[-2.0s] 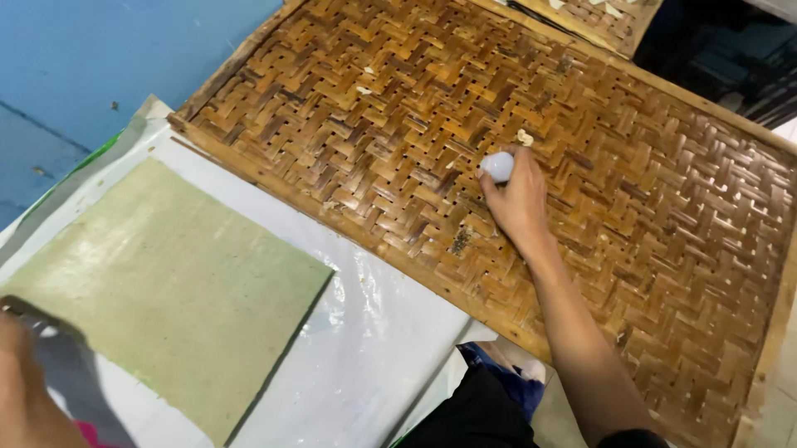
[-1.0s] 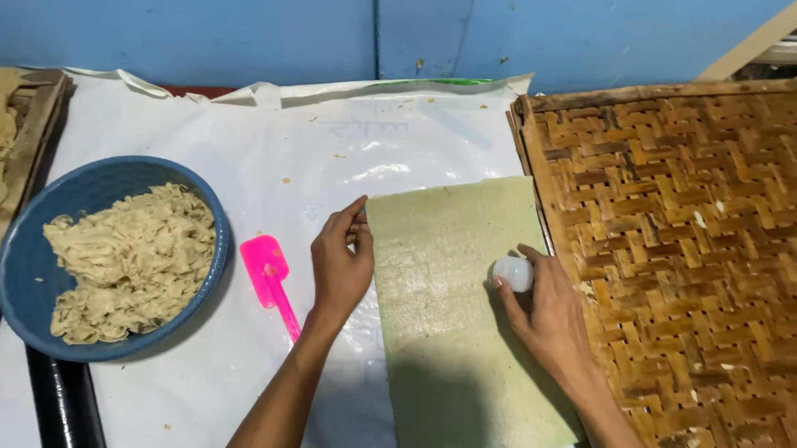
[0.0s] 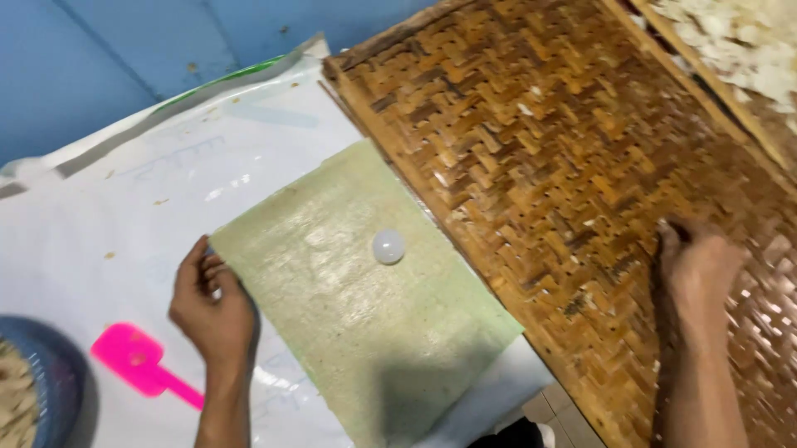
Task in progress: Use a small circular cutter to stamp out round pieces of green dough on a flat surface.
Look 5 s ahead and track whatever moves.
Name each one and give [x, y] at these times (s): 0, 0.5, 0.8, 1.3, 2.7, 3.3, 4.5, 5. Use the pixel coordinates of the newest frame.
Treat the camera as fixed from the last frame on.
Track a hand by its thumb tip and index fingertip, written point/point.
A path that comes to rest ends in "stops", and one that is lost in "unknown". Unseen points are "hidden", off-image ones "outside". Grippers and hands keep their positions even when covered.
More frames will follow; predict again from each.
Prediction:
small translucent white round cutter: [389, 246] [389, 246] [389, 246] [384, 244] [237, 243] [248, 233] [255, 226] [294, 206]
small beige dough scrap: [664, 225] [65, 344] hidden hidden hidden hidden hidden hidden
left hand: [220, 275]/[205, 240] [192, 280]/[201, 281] [208, 269]/[197, 237] [191, 272]/[193, 239] [198, 275]/[194, 254] [191, 277]/[197, 256] stops
right hand: [670, 230]/[675, 223] [66, 352]/[40, 331] outside [363, 263]/[366, 220] [214, 270]/[237, 233] [229, 255]/[236, 222] [238, 245]/[252, 211] [282, 225]/[283, 190]

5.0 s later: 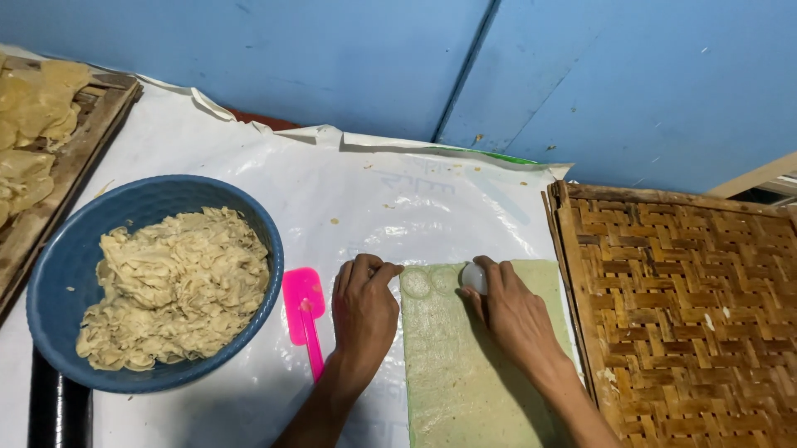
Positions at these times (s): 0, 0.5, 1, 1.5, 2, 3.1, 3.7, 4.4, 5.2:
small translucent white round cutter: [473, 276] [469, 270] [510, 275] [513, 285] [507, 279] [566, 259] [561, 262] [516, 281] [503, 275]
rectangular green dough sheet: [493, 376] [493, 376] [493, 376] [493, 376] [493, 376] [492, 383] [490, 384] [472, 385] [473, 385]
left hand: [380, 281]/[399, 272] [381, 281]/[402, 271] [380, 282]/[401, 270] [402, 276]/[404, 280] [396, 275]/[399, 280] [396, 272]/[400, 276] [414, 300]/[399, 277] [380, 283]/[384, 276] [378, 282]/[383, 277]
right hand: [467, 288]/[479, 260] [461, 281]/[473, 263] [502, 284]/[515, 262] [510, 293]/[520, 272] [497, 290]/[509, 265] [557, 261]/[574, 254] [555, 257]/[565, 268] [510, 292]/[525, 267] [498, 285]/[512, 270]

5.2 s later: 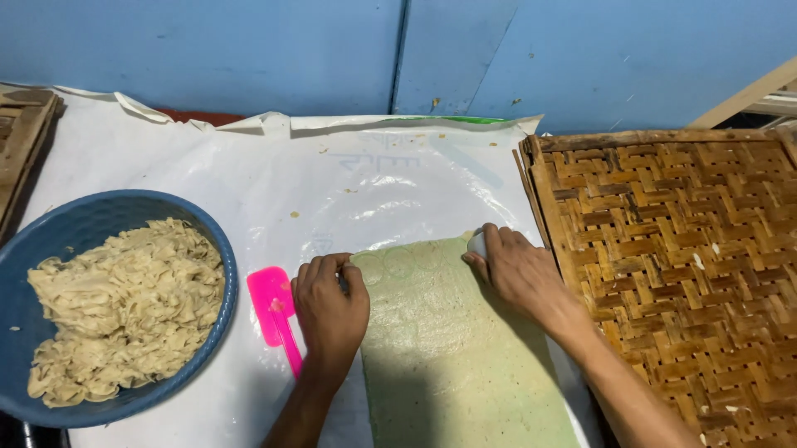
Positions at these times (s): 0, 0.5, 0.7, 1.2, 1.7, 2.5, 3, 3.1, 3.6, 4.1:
small translucent white round cutter: [478, 244] [511, 242] [505, 241] [505, 241] [409, 304] [365, 296] [415, 299] [412, 300] [400, 291] [439, 287]
right hand: [473, 255]/[487, 237] [509, 255]/[517, 229] [502, 249]/[511, 235] [501, 249]/[513, 235] [397, 321]/[413, 280] [353, 317]/[374, 291] [411, 312]/[420, 282] [407, 314]/[417, 282] [391, 302]/[408, 277] [432, 298]/[451, 271]

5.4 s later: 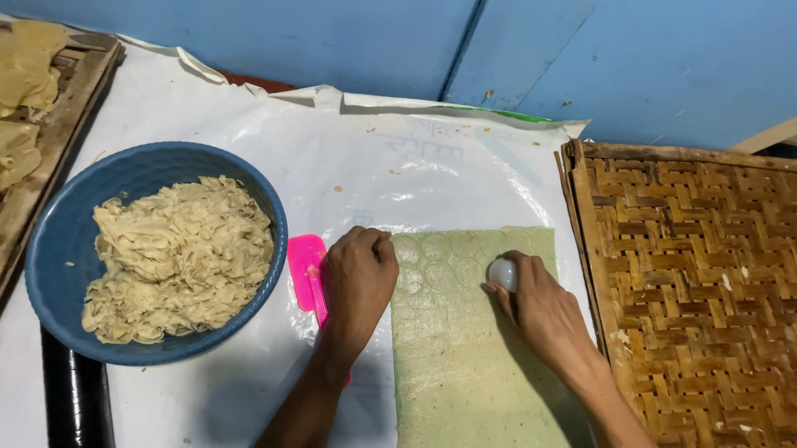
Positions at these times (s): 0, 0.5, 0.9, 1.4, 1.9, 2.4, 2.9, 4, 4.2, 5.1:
small translucent white round cutter: [502, 274] [495, 272] [520, 264] [521, 271] [525, 269] [552, 271] [553, 270] [402, 305] [418, 304] [435, 304]
right hand: [497, 283]/[508, 262] [489, 277]/[503, 262] [516, 275]/[527, 258] [516, 276]/[528, 259] [519, 281]/[527, 263] [545, 280]/[557, 261] [547, 275]/[559, 270] [388, 317]/[416, 294] [406, 312]/[422, 291] [420, 313]/[444, 294]

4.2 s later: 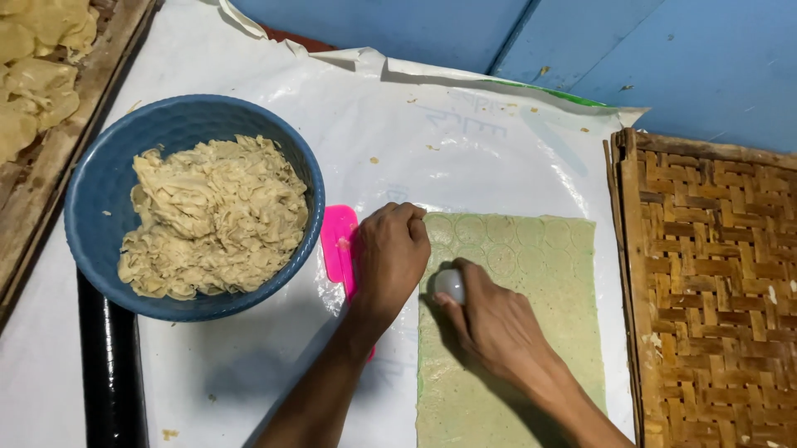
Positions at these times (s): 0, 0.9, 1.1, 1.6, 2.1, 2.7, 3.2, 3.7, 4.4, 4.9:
small translucent white round cutter: [448, 286] [463, 287] [462, 285] [501, 294] [495, 287] [527, 288] [529, 290] [528, 289] [563, 298] [558, 291]
right hand: [436, 293]/[452, 273] [448, 295]/[473, 278] [446, 292]/[476, 277] [494, 304]/[516, 278] [480, 290]/[503, 278] [523, 293]/[544, 275] [516, 292]/[543, 282] [516, 294]/[543, 282] [551, 301]/[578, 285] [548, 291]/[573, 288]

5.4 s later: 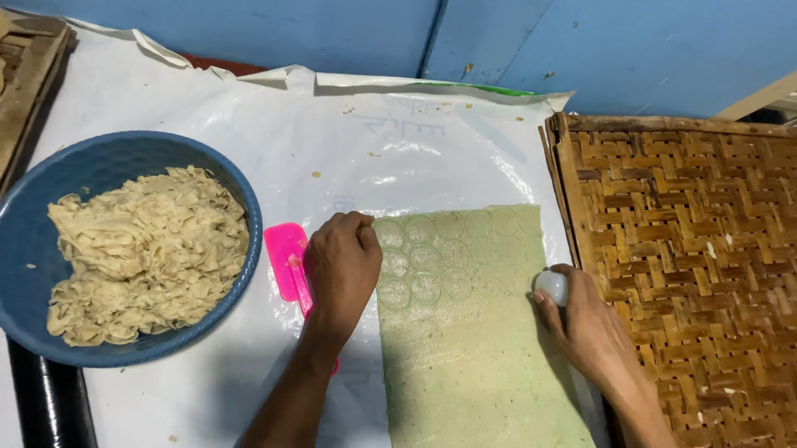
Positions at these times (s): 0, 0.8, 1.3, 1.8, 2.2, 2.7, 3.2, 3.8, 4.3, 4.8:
small translucent white round cutter: [550, 287] [539, 278] [536, 379] outside [417, 291] [397, 273] [397, 277] [439, 276] [429, 266] [430, 264]
rectangular green dough sheet: [471, 327] [471, 327] [471, 327] [473, 296] [479, 289] stops
left hand: [358, 232]/[366, 229] [356, 233]/[366, 229] [352, 231]/[366, 226] [362, 233]/[346, 186] [364, 227]/[351, 186] [365, 228]/[358, 187] stops

